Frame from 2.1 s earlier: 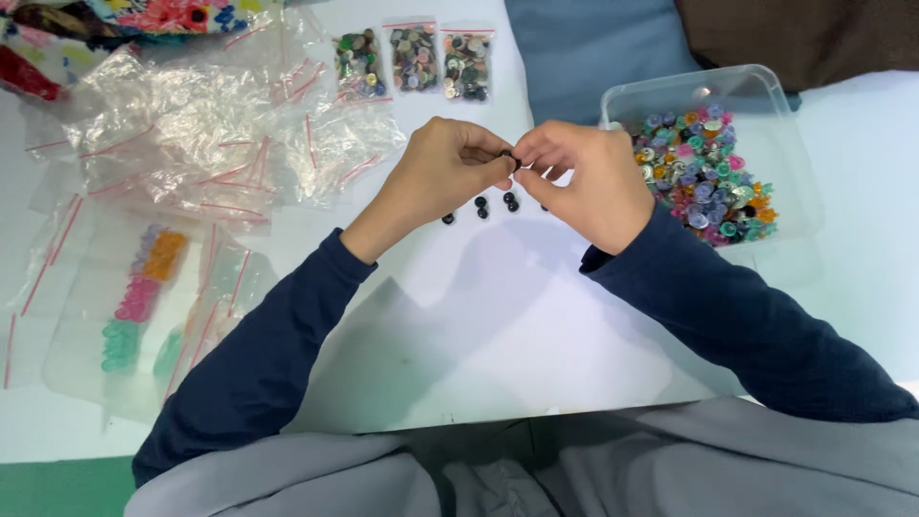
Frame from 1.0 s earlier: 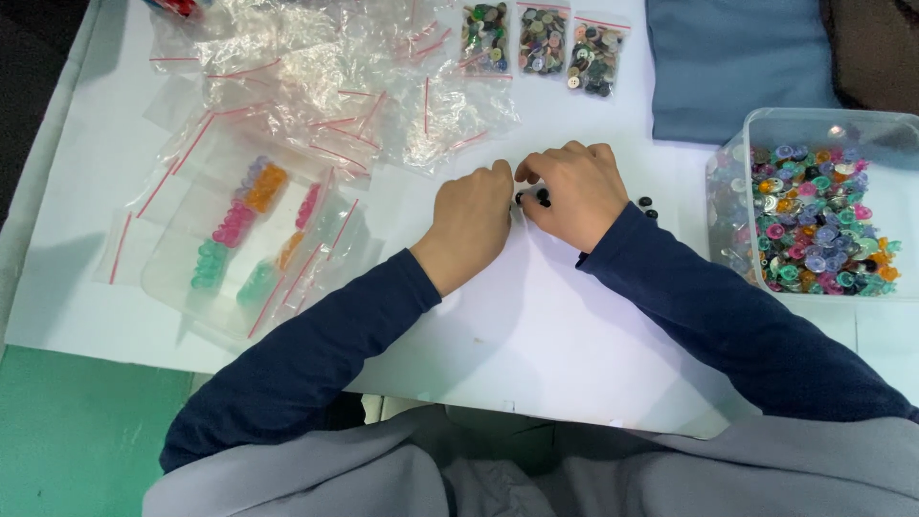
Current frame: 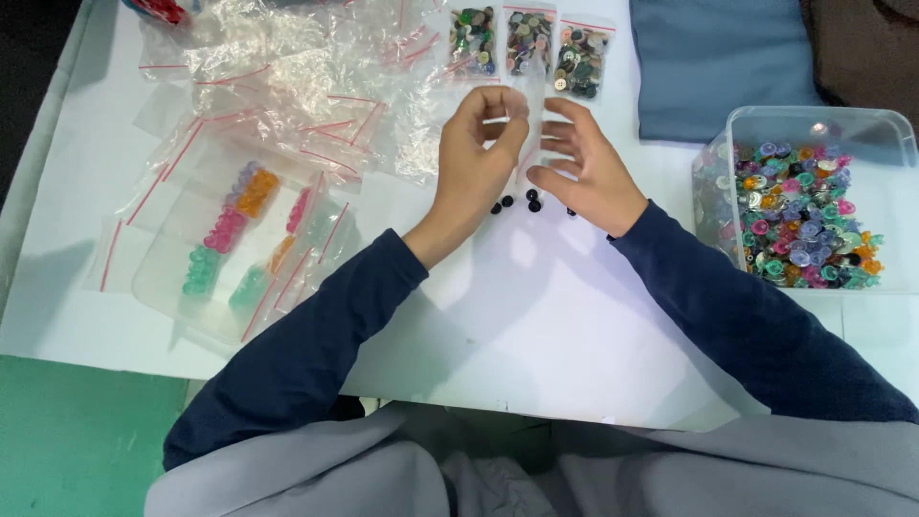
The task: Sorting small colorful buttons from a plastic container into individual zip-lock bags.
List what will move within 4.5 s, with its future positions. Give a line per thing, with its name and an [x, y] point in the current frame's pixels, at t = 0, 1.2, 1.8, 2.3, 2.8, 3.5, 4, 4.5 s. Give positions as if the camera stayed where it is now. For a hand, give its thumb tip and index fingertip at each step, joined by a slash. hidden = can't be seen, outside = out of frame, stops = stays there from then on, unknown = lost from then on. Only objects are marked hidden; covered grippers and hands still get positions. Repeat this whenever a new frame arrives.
small clear zip-lock bag: [528, 122] [512, 268] [471, 250] [487, 266] [498, 278] [490, 269] [486, 278] [494, 278]
left hand: [518, 116]/[521, 99] [512, 234]/[528, 226] [448, 199]/[501, 217] [459, 208]/[504, 215] [474, 219]/[504, 224] [476, 215]/[487, 225] [473, 220]/[487, 225] [494, 237]/[496, 223]
right hand: [528, 174]/[548, 104] [531, 236]/[518, 203] [493, 211]/[489, 206] [495, 219]/[491, 218] [497, 220]/[489, 217] [504, 213]/[487, 210] [517, 211]/[505, 205] [512, 222]/[489, 221]

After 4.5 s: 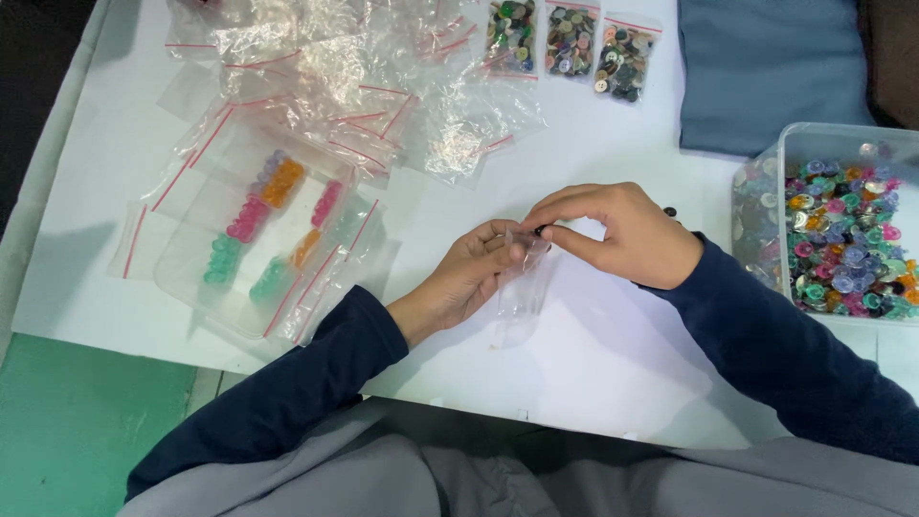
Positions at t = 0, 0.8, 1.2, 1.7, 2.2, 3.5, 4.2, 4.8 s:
small clear zip-lock bag: [520, 284] [528, 275] [535, 280] [529, 277] [536, 267] [542, 275] [544, 274] [539, 263]
pair of black buttons: [540, 230] [535, 292] [540, 299] hidden hidden hidden hidden hidden
pair of black buttons: hidden [571, 199] [537, 225] hidden hidden hidden hidden hidden
pair of black buttons: hidden [607, 216] [607, 216] [601, 215] [577, 190] hidden hidden hidden
pair of black buttons: [636, 209] [636, 209] [636, 209] [636, 209] [636, 209] [561, 232] hidden hidden
pair of black buttons: [671, 214] [671, 214] [671, 214] hidden hidden hidden [632, 222] hidden
left hand: [525, 243]/[525, 228] [525, 232]/[527, 217] [530, 243]/[530, 222] [527, 239]/[529, 222] [540, 231]/[541, 208] [549, 248]/[547, 225] [549, 244]/[547, 223] [540, 221]/[550, 210]
right hand: [546, 230]/[522, 227] [570, 205]/[563, 199] [546, 225]/[533, 212] [595, 221]/[588, 206] [570, 208]/[575, 177] [570, 231]/[550, 224] [643, 229]/[635, 223] [586, 215]/[572, 186]

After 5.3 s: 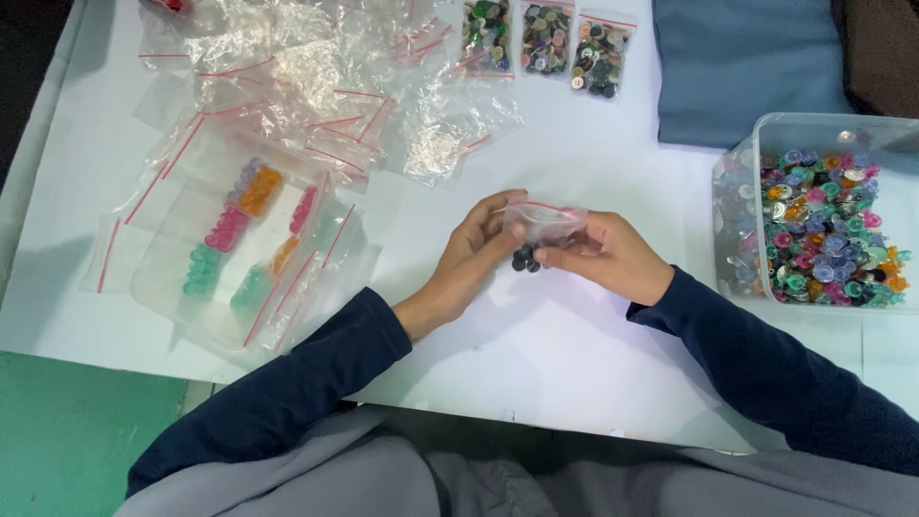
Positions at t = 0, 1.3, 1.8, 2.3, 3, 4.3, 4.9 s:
small clear zip-lock bag: [538, 234] [554, 217] [545, 221] [545, 208] [538, 222] [548, 216] [548, 225]
left hand: [521, 226]/[521, 191] [541, 263]/[523, 267] [545, 264]/[524, 261] [528, 236]/[519, 246] [543, 263]/[531, 255] [540, 250]/[534, 247] [539, 243]/[535, 248]
right hand: [538, 259]/[529, 237] [552, 237]/[544, 229] [545, 244]/[543, 235] [552, 237]/[553, 230] [550, 244]/[550, 234] [550, 242]/[554, 235] [552, 239]/[544, 220]

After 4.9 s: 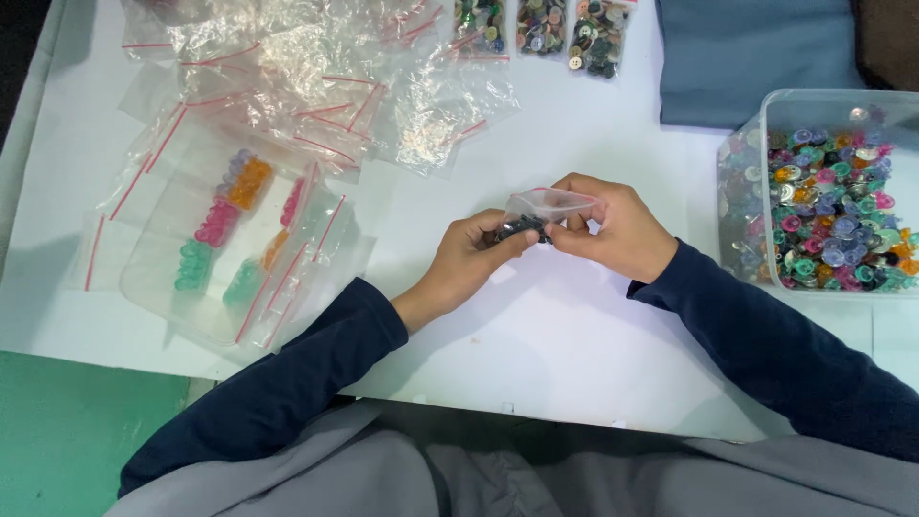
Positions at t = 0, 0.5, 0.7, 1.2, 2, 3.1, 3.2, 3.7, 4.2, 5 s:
small clear zip-lock bag: [546, 215] [553, 215] [553, 219] [553, 210] [543, 199] [540, 195] [541, 199] [539, 218] [531, 246] [533, 260]
left hand: [537, 235]/[532, 239] [544, 247]/[538, 240] [544, 251]/[537, 243] [538, 245]/[536, 237] [530, 226]/[532, 219] [515, 218]/[519, 228] [518, 218]/[522, 228] [526, 231]/[527, 225] [515, 219]/[523, 227] [514, 220]/[524, 232]
right hand: [550, 230]/[542, 211] [534, 231]/[529, 216] [542, 227]/[540, 223] [534, 220]/[530, 221] [554, 219]/[552, 204] [549, 223]/[545, 210] [550, 225]/[546, 216] [551, 226]/[541, 215] [552, 219]/[540, 242] [547, 218]/[550, 253]

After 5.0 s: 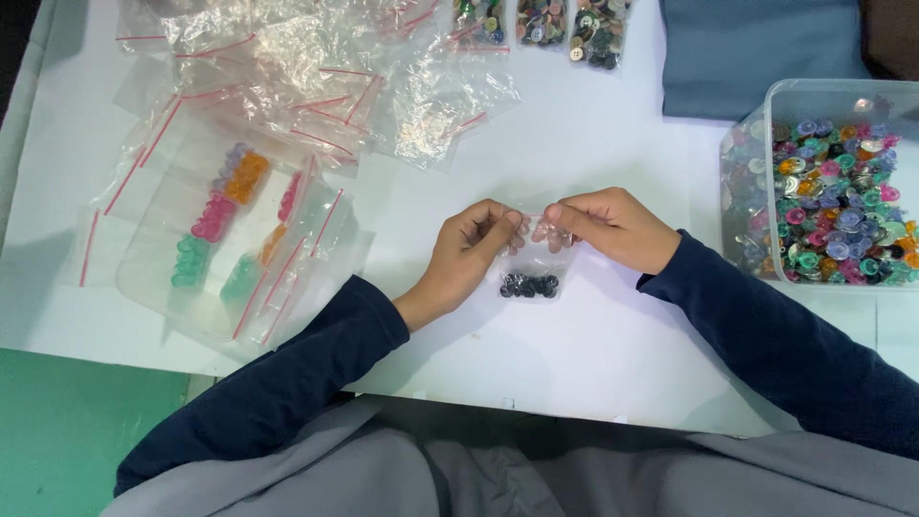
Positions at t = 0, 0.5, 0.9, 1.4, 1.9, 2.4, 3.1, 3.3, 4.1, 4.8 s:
small clear zip-lock bag: [533, 256] [534, 266] [531, 263] [537, 237] [529, 213] [504, 227] [114, 263] [122, 271] [164, 266] [75, 281]
left hand: [513, 216]/[523, 227] [526, 223]/[526, 234] [525, 222]/[525, 234] [538, 233]/[531, 226] [536, 238]/[527, 218] [490, 277]/[488, 242] [143, 279]/[131, 298] [164, 290]/[145, 304] [135, 267]/[87, 245] [124, 247]/[68, 227]
right hand: [546, 213]/[550, 249] [537, 226]/[534, 248] [540, 223]/[535, 246] [561, 191]/[550, 226] [544, 239]/[538, 235] [520, 247]/[502, 225] [205, 233]/[185, 226] [204, 244]/[195, 243] [246, 267]/[249, 268] [218, 233]/[193, 230]

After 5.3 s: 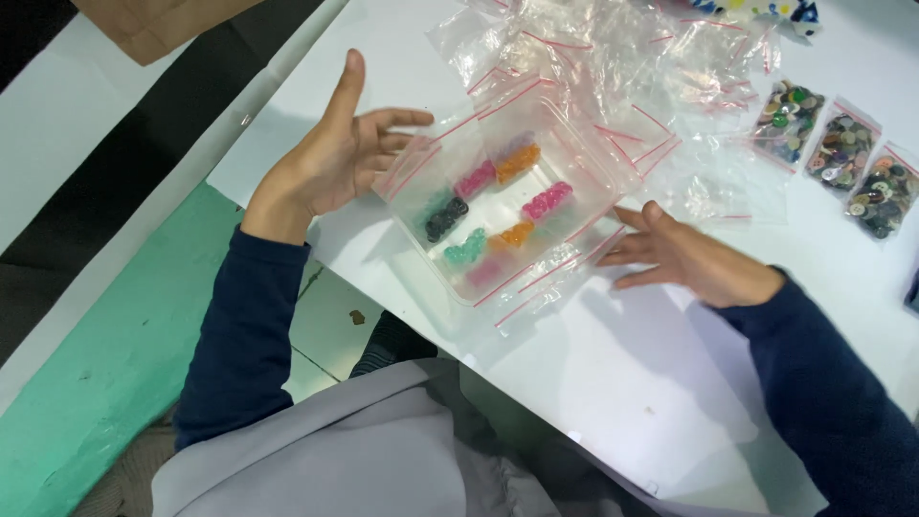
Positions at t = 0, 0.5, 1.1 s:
clear plastic tub of bagged buttons: [501, 201] [488, 187] [442, 157]
left hand: [348, 57]/[433, 124] [326, 67]/[433, 140] [286, 53]/[397, 117]
right hand: [651, 206]/[600, 211] [641, 183]/[562, 194] [583, 171]/[515, 171]

